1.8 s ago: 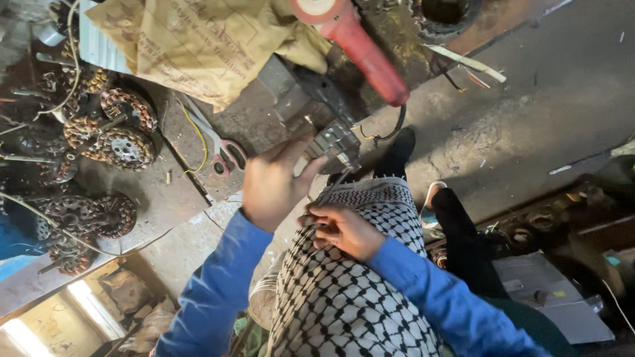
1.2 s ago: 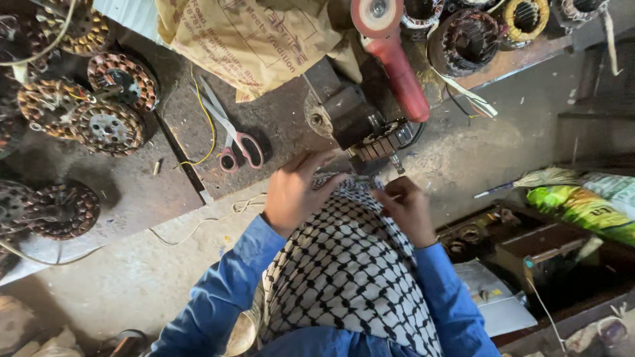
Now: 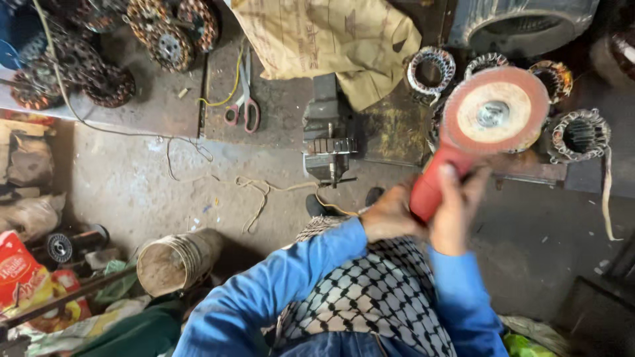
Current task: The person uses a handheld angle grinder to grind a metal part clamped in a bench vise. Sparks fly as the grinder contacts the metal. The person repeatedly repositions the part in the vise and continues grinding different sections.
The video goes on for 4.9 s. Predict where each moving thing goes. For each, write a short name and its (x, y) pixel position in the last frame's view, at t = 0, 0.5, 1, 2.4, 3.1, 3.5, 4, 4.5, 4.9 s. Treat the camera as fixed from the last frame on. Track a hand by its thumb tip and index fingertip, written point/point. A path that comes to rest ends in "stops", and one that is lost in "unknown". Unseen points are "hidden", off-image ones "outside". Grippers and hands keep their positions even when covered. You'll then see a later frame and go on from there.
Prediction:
red angle grinder: (458, 159) (457, 189) (411, 192) (384, 183) stops
left hand: (427, 238)/(428, 193) (437, 259)/(439, 225) (414, 258)/(418, 227) (395, 241)/(395, 215) (398, 242)/(404, 223) (399, 242)/(405, 217) (398, 243)/(406, 217) stops
right hand: (439, 170)/(463, 144) (499, 198)/(457, 171) (402, 184)/(406, 170) (378, 173)/(383, 160) (378, 173)/(380, 165) (380, 172)/(382, 157) (379, 172)/(383, 156) (382, 174)/(385, 160) (382, 174)/(385, 161)

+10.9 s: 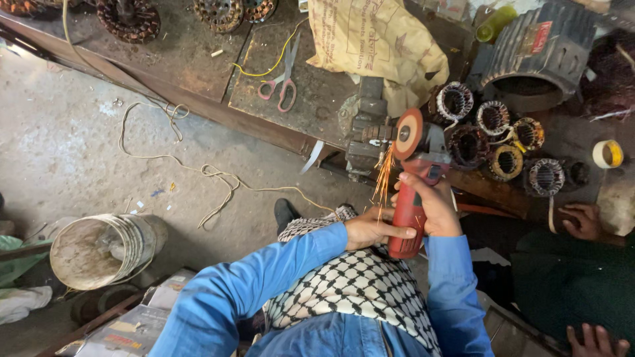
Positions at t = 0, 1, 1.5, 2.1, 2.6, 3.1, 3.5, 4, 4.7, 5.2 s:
right hand: (404, 177)/(407, 171) (405, 175)/(409, 167) (405, 174)/(408, 166) (408, 170)/(413, 158) (411, 169)/(415, 159) (411, 176)/(417, 161) (411, 178)/(419, 161) (412, 181)/(420, 169) (413, 177)/(420, 163) (412, 178)/(418, 163)

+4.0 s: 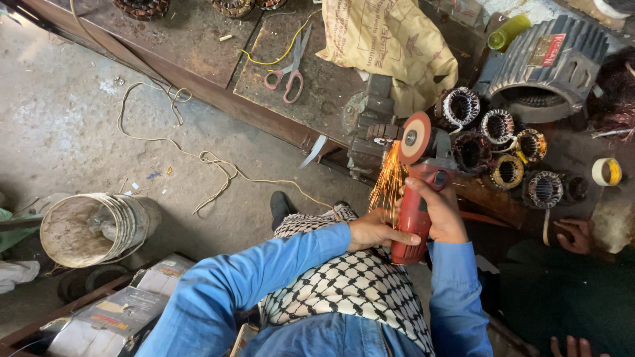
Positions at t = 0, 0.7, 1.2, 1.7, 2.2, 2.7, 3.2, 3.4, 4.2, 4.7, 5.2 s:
red angle grinder: (422, 187) (419, 186) (419, 186) (421, 186) (421, 185) (417, 192) (434, 205) (428, 207) (416, 190) (420, 185) (418, 182)
left hand: (415, 242)/(418, 232) (413, 239)/(417, 230) (412, 238)/(418, 223) (415, 239)/(420, 230) (416, 237)/(420, 231) (410, 246)/(415, 239) (418, 261)/(418, 248) (413, 262)/(414, 250) (408, 245)/(411, 234) (411, 241)/(415, 228) (409, 238)/(417, 220)
right hand: (411, 183)/(420, 171) (412, 180)/(421, 166) (411, 180)/(419, 166) (412, 180)/(421, 166) (410, 179)/(418, 163) (408, 186)/(410, 182) (425, 198)/(426, 194) (418, 201)/(419, 197) (402, 185)/(405, 179) (405, 180)/(411, 173) (405, 178)/(414, 169)

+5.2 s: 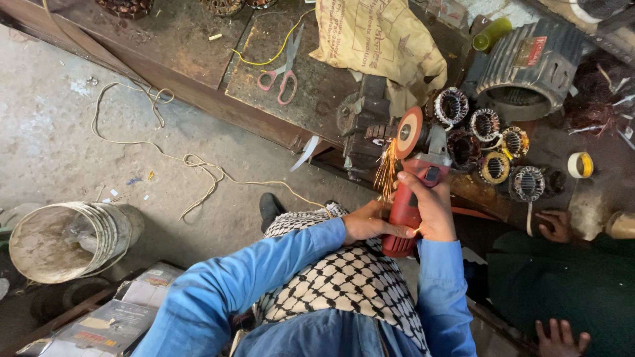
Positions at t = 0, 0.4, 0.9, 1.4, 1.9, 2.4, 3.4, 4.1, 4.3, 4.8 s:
left hand: (409, 235)/(414, 217) (409, 232)/(414, 212) (412, 231)/(415, 214) (413, 232)/(417, 220) (414, 231)/(422, 214) (415, 232)/(418, 222) (414, 233)/(424, 208) (414, 232)/(417, 221) (418, 228)/(424, 217) (418, 230)/(421, 209)
right hand: (403, 176)/(410, 168) (402, 174)/(410, 163) (403, 172)/(410, 163) (406, 175)/(413, 169) (407, 175)/(415, 174) (408, 176)/(415, 165) (408, 176)/(418, 176) (409, 175)/(412, 169) (413, 171)/(415, 164) (415, 170)/(423, 160)

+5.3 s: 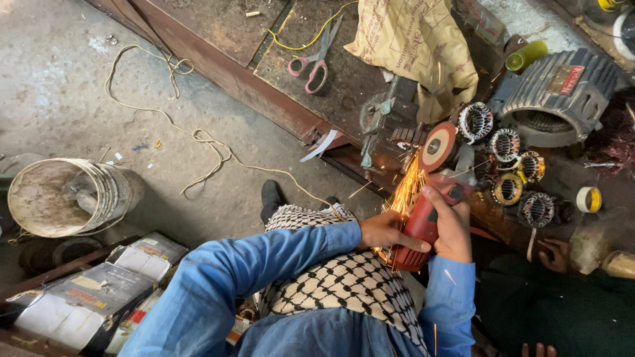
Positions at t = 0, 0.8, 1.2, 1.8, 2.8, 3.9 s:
red angle grinder: (434, 197) (468, 220) (414, 186) (324, 92) (332, 97) (332, 97)
metal vise handle: (371, 176) (371, 176) (371, 176) (370, 187) (404, 189) (374, 192)
left hand: (423, 250)/(429, 238) (427, 273)/(425, 257) (386, 233)/(386, 203) (310, 134)/(299, 125) (382, 168)/(381, 138) (389, 160)/(399, 140)
right hand: (427, 190)/(429, 185) (505, 242)/(458, 207) (476, 205)/(446, 176) (354, 189)/(365, 177) (388, 203)/(390, 201) (390, 188)/(370, 183)

